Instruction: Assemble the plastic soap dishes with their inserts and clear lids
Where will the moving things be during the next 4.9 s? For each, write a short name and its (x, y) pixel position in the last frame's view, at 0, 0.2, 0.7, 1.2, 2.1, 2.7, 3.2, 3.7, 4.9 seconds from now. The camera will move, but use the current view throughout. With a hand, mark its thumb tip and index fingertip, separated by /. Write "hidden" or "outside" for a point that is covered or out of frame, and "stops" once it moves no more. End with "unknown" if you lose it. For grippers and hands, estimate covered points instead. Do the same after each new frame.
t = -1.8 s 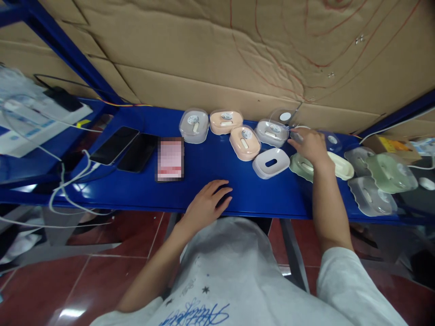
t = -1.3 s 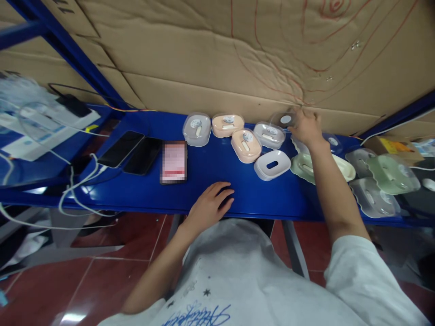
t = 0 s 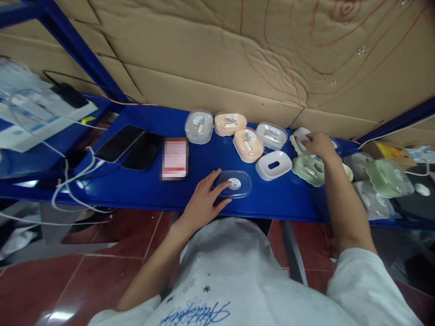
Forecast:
clear lid with sticker: (234, 184) (231, 179) (219, 170) (218, 165) (217, 165) (218, 164) (246, 181) (246, 180) hidden
grey slotted soap dish: (302, 139) (308, 123) (245, 189) (247, 188) (246, 183) (246, 189) (245, 185) (246, 184) hidden
cream soap dish tray: (296, 145) (296, 145) (296, 145) (295, 138) (249, 199) hidden hidden hidden hidden
left hand: (228, 198)/(231, 183) (226, 193)/(225, 178) (214, 183)/(212, 169) (217, 178)/(216, 164) (234, 199)/(239, 192) (220, 177)/(223, 164) (237, 197)/(244, 190) (239, 196)/(245, 176) (234, 193)/(239, 178)
right hand: (303, 141)/(305, 137) (305, 139)/(306, 129) (256, 202)/(245, 193) (293, 147)/(298, 141) (271, 209)/(265, 202) (258, 205)/(249, 197) (255, 199)/(255, 179) (257, 197)/(256, 178) unknown

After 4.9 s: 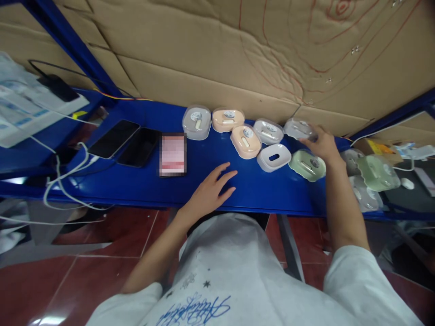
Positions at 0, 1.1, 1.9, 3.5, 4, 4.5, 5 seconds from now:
grey slotted soap dish: (274, 158) (242, 180) (232, 171) (240, 175) (242, 181) (240, 183) (261, 178)
cream soap dish tray: hidden (328, 163) (247, 181) hidden hidden hidden hidden
clear lid with sticker: (326, 142) (326, 142) (326, 142) hidden (259, 175) (241, 180) (261, 175)
left hand: (233, 187)/(237, 173) (238, 195)/(238, 190) (232, 183)/(232, 180) (232, 189)/(229, 180) (234, 194)/(232, 163) (235, 195)/(236, 169) (235, 193)/(238, 168)

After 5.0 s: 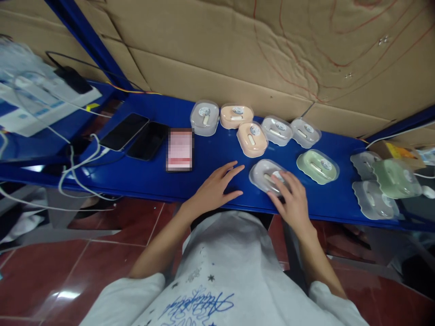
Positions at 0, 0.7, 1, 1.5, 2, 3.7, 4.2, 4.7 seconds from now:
grey slotted soap dish: (268, 177) (292, 158) stops
clear lid with sticker: (268, 175) (291, 156) stops
clear lid with sticker: (205, 116) (205, 116) (210, 114) (205, 112) (205, 112) (211, 113) (214, 114) hidden
grey slotted soap dish: (205, 120) (205, 120) (211, 119) (205, 115) (205, 115) (219, 131) (220, 131) (221, 122)
peach slotted soap dish: (252, 139) (252, 139) (252, 139) (252, 139) (252, 139) (252, 139) (252, 139) (249, 151)
clear lid with sticker: (277, 129) (277, 129) (277, 129) (277, 129) (277, 129) (277, 126) (281, 113) hidden
grey scalloped soap dish: (374, 200) (367, 192) (374, 199) (358, 189) (346, 166) stops
green scalloped soap dish: (397, 178) (397, 178) (397, 178) (397, 178) (379, 163) (332, 137) stops
left hand: (240, 192)/(244, 167) (230, 169)/(235, 156) (217, 131)/(218, 113) (221, 136)/(220, 122) (221, 136)/(220, 122) (217, 118)/(212, 107) (223, 128)/(220, 124) (226, 131)/(222, 127)
right hand: (269, 192)/(270, 175) (352, 190)/(361, 179) (368, 200)/(401, 193) (352, 196)/(373, 187) (377, 174)/(403, 170) (275, 131)/(273, 120) (275, 109)/(275, 109) unknown

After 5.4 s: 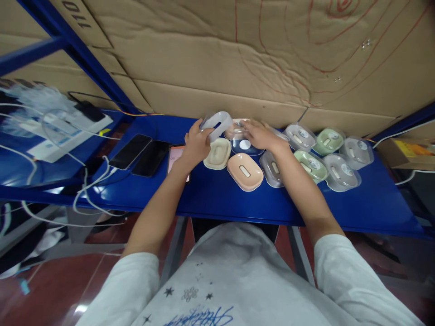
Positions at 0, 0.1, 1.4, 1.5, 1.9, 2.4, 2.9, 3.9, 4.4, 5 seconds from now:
clear lid with sticker: (273, 168) (273, 168) (273, 168) (273, 168) (273, 168) (273, 168) (273, 168) (273, 168) (273, 168) (274, 126)
grey slotted soap dish: (217, 125) (218, 124) (200, 132) stops
peach slotted soap dish: (245, 171) (245, 171) (243, 185) (243, 185) (252, 180) (243, 137) (220, 122) (214, 122) stops
peach slotted soap dish: (237, 129) (237, 129) (234, 134) (235, 135) (237, 146) (237, 146) (237, 140) (242, 143) (243, 136) (244, 130)
clear lid with sticker: (238, 126) (239, 126) (236, 131) (237, 131) (228, 138) (239, 127) (239, 127) (239, 127) hidden hidden
grey slotted soap dish: (268, 139) (268, 139) (268, 139) (268, 139) (268, 139) hidden hidden (267, 141) (270, 127) (275, 138)
left hand: (211, 136)/(214, 130) (210, 138)/(213, 129) (242, 178)/(243, 170) (240, 190)/(245, 179) (246, 187)/(254, 189) (227, 141)/(231, 138) (218, 136)/(222, 126) (238, 155)/(243, 143) (243, 142)/(243, 134) (252, 169)/(254, 168)
right hand: (247, 134)/(238, 121) (252, 136)/(241, 126) (238, 141)/(234, 140) (237, 143)/(235, 140) (238, 137)/(241, 143) (244, 148)/(238, 140) (246, 139)/(242, 139) (267, 154)/(264, 145) (277, 119)/(273, 118) (277, 157)/(267, 148)

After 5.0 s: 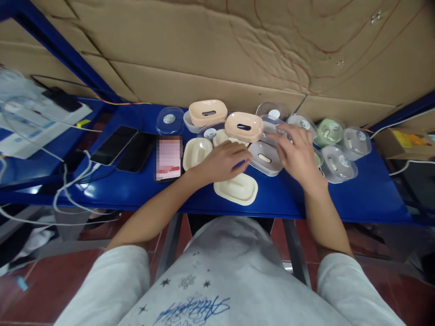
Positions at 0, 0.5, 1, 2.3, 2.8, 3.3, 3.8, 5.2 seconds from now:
grey slotted soap dish: (302, 128) (302, 128) (302, 128) (302, 128) (302, 128) (296, 133) (297, 129) (264, 113)
grey slotted soap dish: (266, 158) (258, 149) (241, 155) stops
cream soap dish tray: hidden (256, 164) (266, 160) hidden (271, 162) stops
cream soap dish tray: (237, 187) (249, 183) (250, 179) (255, 177) stops
green scalloped soap dish: (307, 160) (307, 160) (298, 159) (261, 135) (256, 139) stops
clear lid with sticker: (309, 157) (309, 157) (300, 154) hidden (295, 163) stops
cream soap dish tray: hidden hidden hidden (263, 150) (276, 151) stops
left hand: (248, 163)/(250, 162) (243, 196)/(251, 189) (246, 190)/(260, 168) (251, 191)/(255, 178) (254, 190)/(261, 176) (253, 189)/(256, 178) stops
right hand: (274, 150)/(263, 141) (261, 156)/(253, 149) (297, 160)/(299, 142) (274, 145)/(268, 137) (296, 126)/(296, 116) (305, 129)/(304, 125) (295, 131)/(299, 128) (275, 130)/(275, 105)

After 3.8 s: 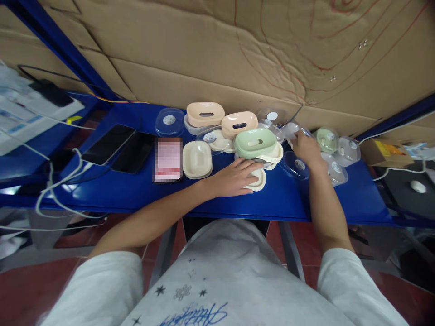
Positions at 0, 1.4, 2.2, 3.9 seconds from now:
grey slotted soap dish: (294, 135) (267, 119) stops
grey scalloped soap dish: (335, 169) hidden (326, 158) (240, 109)
green scalloped soap dish: (326, 140) (326, 140) (326, 140) (322, 130)
left hand: (252, 191)/(254, 182) (252, 191)/(257, 181) (253, 191)/(256, 183) (258, 191)/(264, 182)
right hand: (290, 137)/(294, 134) (274, 135)/(275, 112) (319, 170)/(325, 160) (330, 130)/(331, 118)

